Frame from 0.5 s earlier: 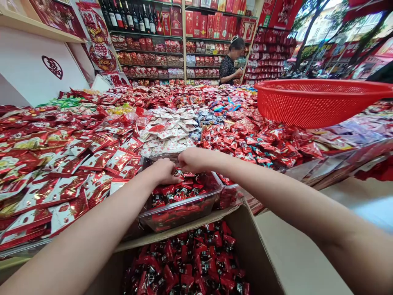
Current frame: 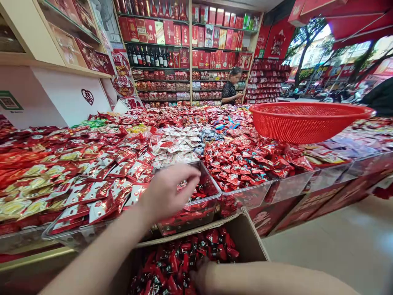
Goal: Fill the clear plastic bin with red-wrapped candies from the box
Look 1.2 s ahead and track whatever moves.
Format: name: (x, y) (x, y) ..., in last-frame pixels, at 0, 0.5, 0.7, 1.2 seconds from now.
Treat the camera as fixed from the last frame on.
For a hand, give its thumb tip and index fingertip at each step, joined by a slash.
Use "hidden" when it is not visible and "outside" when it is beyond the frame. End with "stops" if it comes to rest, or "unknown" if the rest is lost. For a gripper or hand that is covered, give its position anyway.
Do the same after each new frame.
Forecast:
red-wrapped candy: hidden (183, 281) (173, 277) (184, 264)
right hand: outside outside/(185, 276) outside/(176, 265) (193, 250)/(198, 273)

